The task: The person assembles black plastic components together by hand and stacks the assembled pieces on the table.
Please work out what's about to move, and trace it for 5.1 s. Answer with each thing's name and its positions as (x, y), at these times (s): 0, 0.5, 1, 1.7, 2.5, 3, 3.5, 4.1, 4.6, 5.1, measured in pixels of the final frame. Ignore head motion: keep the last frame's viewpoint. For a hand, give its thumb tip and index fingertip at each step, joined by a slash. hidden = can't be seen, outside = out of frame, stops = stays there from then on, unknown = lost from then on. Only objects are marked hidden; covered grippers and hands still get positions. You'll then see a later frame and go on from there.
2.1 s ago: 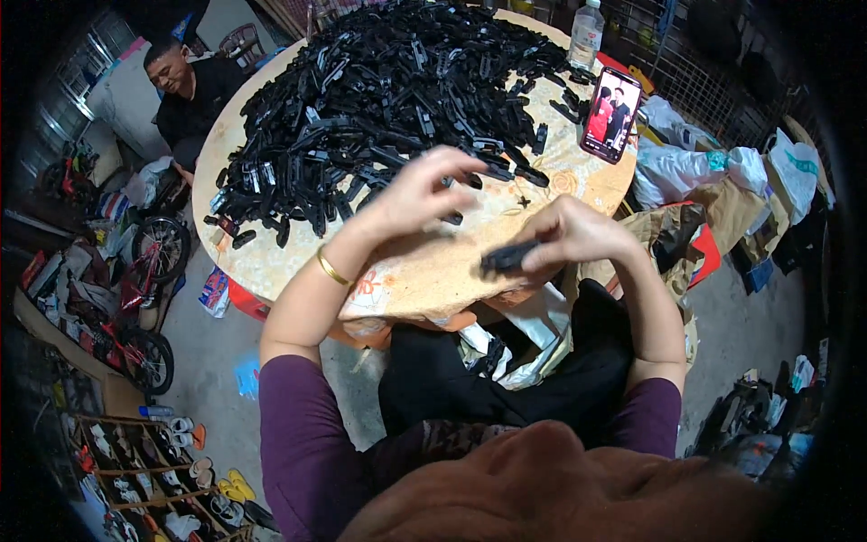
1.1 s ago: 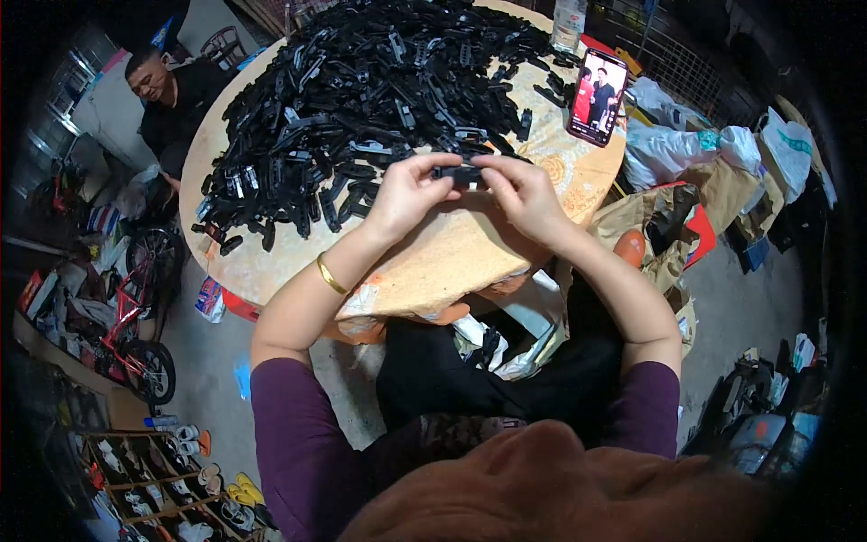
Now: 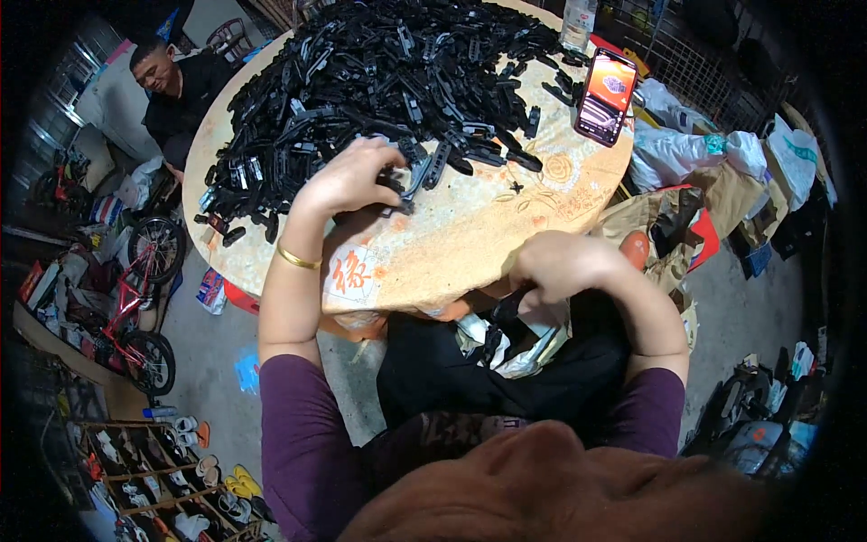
black plastic clip: hidden (520, 158) (518, 150) (473, 198) (482, 201) (497, 312) hidden hidden hidden hidden
left hand: (398, 197)/(405, 164) (387, 186)/(391, 174) (392, 132)/(391, 129) (464, 178)/(477, 203) (475, 212)/(483, 188) (484, 204)/(489, 190) (498, 225)/(502, 205) (496, 243)/(505, 224) (484, 349)/(460, 342) (478, 325)/(477, 325)
right hand: (527, 311)/(526, 288) (524, 162)/(522, 147) (515, 164)/(510, 137) (485, 205)/(478, 184) (493, 218)/(489, 184) (533, 331)/(530, 327) (498, 378)/(498, 374) (524, 377)/(522, 369) (524, 376)/(518, 369) (519, 376)/(521, 376)

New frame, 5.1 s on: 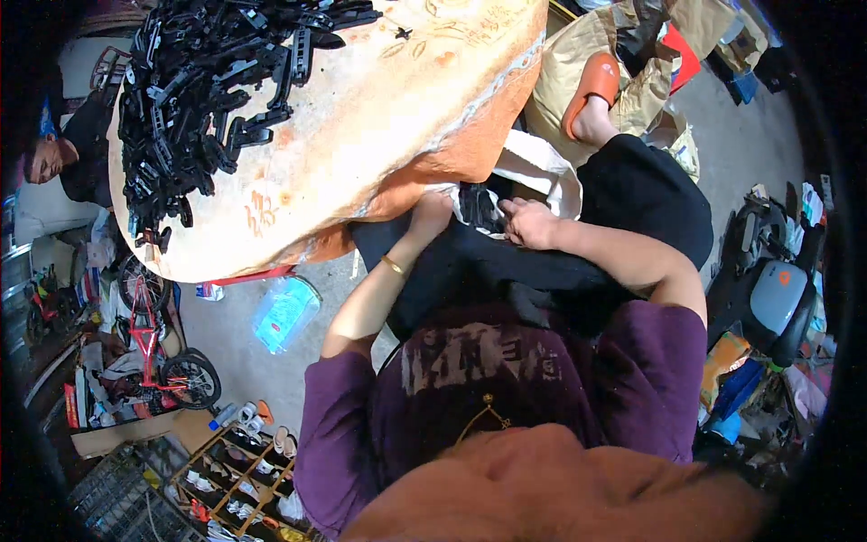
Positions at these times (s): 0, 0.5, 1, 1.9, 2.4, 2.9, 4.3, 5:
white and brown sack: (512, 187) (493, 202) (498, 220) (464, 220) (495, 185) (467, 210) stops
black plastic clip: hidden hidden hidden hidden (127, 135) (299, 55) (337, 74) (349, 76)
left hand: (451, 196)/(451, 196) (423, 235)/(433, 243) (424, 269)/(429, 289) (393, 302)/(393, 290) (284, 503)/(332, 506) (326, 72)/(294, 57) (351, 55)/(378, 49) (384, 88)/(383, 54)
right hand: (514, 239)/(516, 238) (535, 258)/(541, 257) (532, 296)/(539, 288) (483, 244)/(472, 224) (481, 293)/(476, 289) (364, 69)/(351, 58) (380, 74)/(361, 53) (408, 84)/(401, 61)

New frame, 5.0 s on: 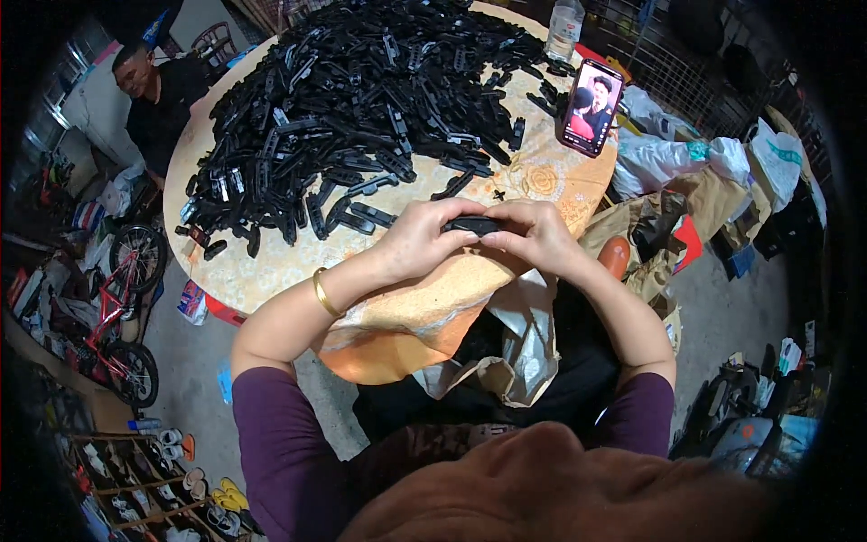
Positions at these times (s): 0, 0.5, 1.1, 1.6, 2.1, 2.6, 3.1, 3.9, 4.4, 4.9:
black plastic clip: (473, 225) (468, 248) stops
black plastic clip: (457, 186) (463, 185) (448, 170) (446, 173) (461, 195) (457, 226) stops
black plastic clip: hidden hidden hidden hidden hidden (396, 164) (398, 177) (423, 194) (429, 178) (430, 168)
left hand: (474, 237)/(481, 208) (457, 198)/(460, 172) (426, 161)/(445, 160) (446, 186)/(445, 165) (454, 201)/(457, 177) (406, 168)/(397, 151) (391, 181)/(388, 174) (415, 187)/(421, 181) (415, 179)/(424, 167) (419, 173)/(436, 160)
right hand: (489, 239)/(488, 218) (487, 162)/(482, 148) (476, 172)/(469, 164) (464, 185)/(465, 169) (467, 212)/(468, 184) (477, 232)/(474, 215) (524, 140)/(520, 124) (508, 133)/(510, 124) (506, 122)/(506, 95) (445, 166)/(445, 149)

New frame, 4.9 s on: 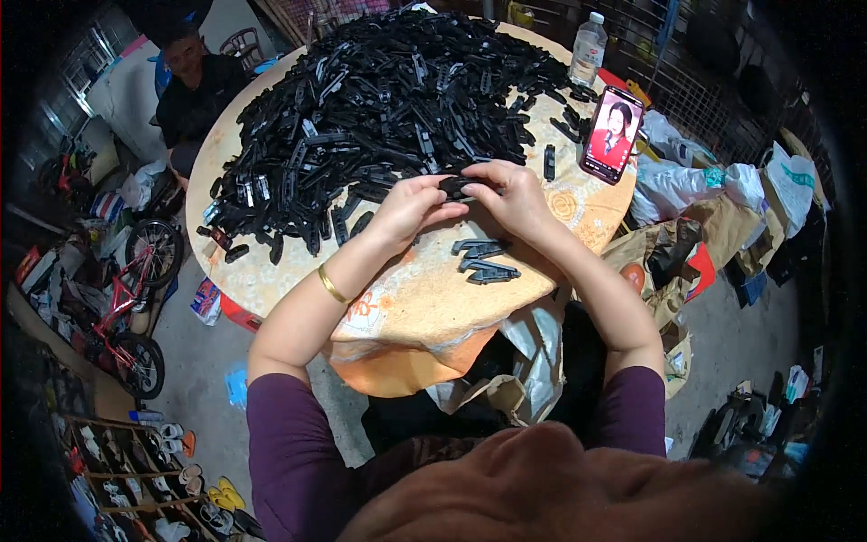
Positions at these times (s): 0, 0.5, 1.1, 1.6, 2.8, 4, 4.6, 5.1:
black plastic clip: (454, 188) (455, 197) (465, 207) (469, 236) (474, 242) stops
black plastic clip: hidden hidden hidden (424, 184) (444, 178) (448, 184) (466, 216) (466, 216)
left hand: (443, 193)/(460, 181) (468, 202)/(469, 187) (470, 217)/(479, 187) (416, 188)/(417, 173) (433, 181)/(437, 166) (442, 195)/(446, 172) (446, 180)/(449, 175) (435, 171)/(433, 160)
right hand: (468, 187)/(469, 171) (475, 205)/(476, 188) (486, 217)/(485, 187) (494, 234)/(496, 224) (476, 155)/(477, 125) (460, 195)/(456, 177) (532, 146)/(528, 138) (535, 163)/(527, 155)

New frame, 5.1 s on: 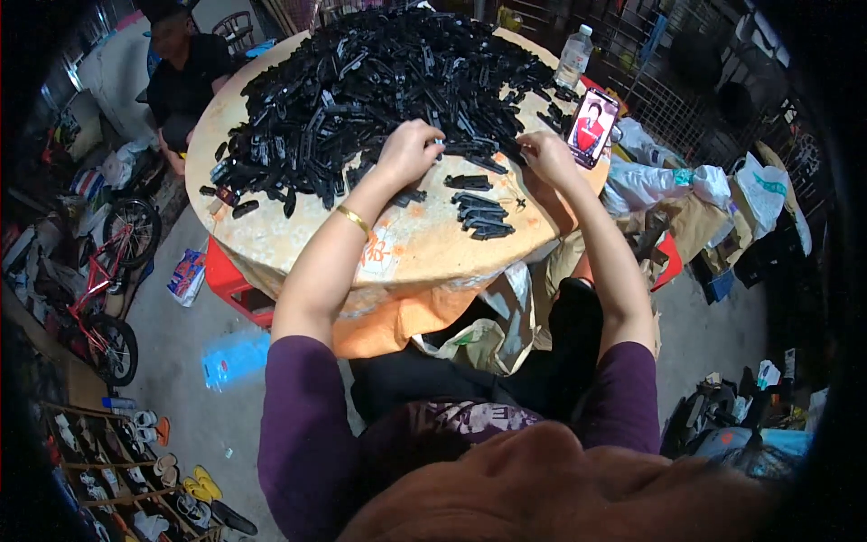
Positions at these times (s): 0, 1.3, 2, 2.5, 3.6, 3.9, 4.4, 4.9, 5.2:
black plastic clip: (442, 144) (440, 154) (450, 160) (470, 154) (473, 199) hidden hidden hidden hidden
black plastic clip: (486, 163) (486, 163) (486, 163) (486, 163) (486, 163) (496, 171) (475, 154) (462, 146) (459, 145)
left hand: (439, 146)/(438, 137) (443, 158)/(443, 146) (449, 161)/(453, 153) (453, 151)/(459, 145) (462, 168)/(468, 162) (470, 183)/(488, 164) (469, 188)/(472, 172) (454, 157)/(452, 151) (458, 152)/(455, 142)
right hand: (525, 148)/(519, 141) (513, 151)/(517, 141) (506, 129)/(503, 110) (468, 159)/(460, 142) (513, 145)/(520, 138) (516, 148)/(521, 137) (483, 161)/(488, 148) (467, 155)/(464, 140) (466, 152)/(464, 139)

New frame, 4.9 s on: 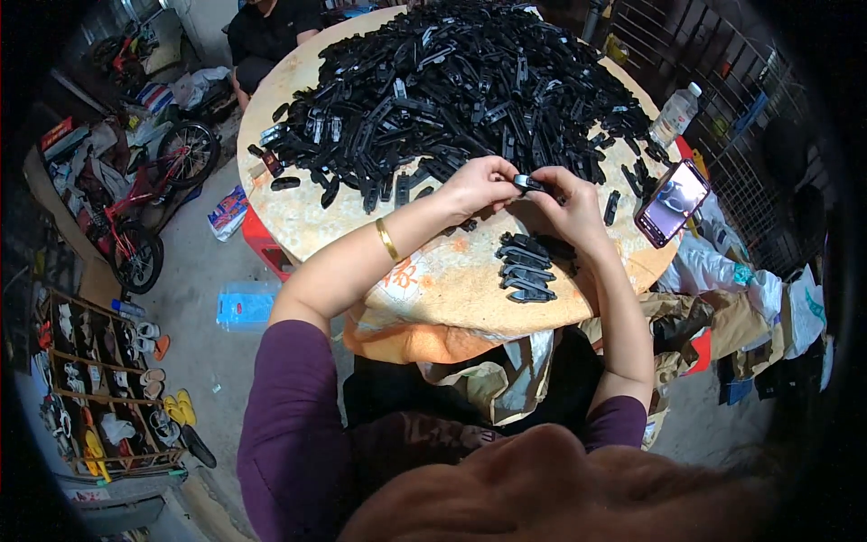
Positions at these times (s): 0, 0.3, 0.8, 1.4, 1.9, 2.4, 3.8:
black plastic clip: (530, 184) (527, 182) (530, 186) (525, 252) (522, 261) stops
black plastic clip: hidden hidden hidden hidden (465, 217) (491, 195) (505, 185)
left hand: (518, 192)/(519, 183) (523, 188)/(525, 174) (518, 196)/(528, 166) (512, 258)/(534, 234) (450, 224)/(463, 205) (486, 195)/(489, 184) (507, 193)/(512, 176)
right hand: (533, 195)/(534, 176) (532, 191)/(534, 176) (530, 200)/(537, 163) (602, 167)/(599, 151) (582, 190)/(590, 178) (587, 171)/(587, 159) (521, 197)/(527, 184)

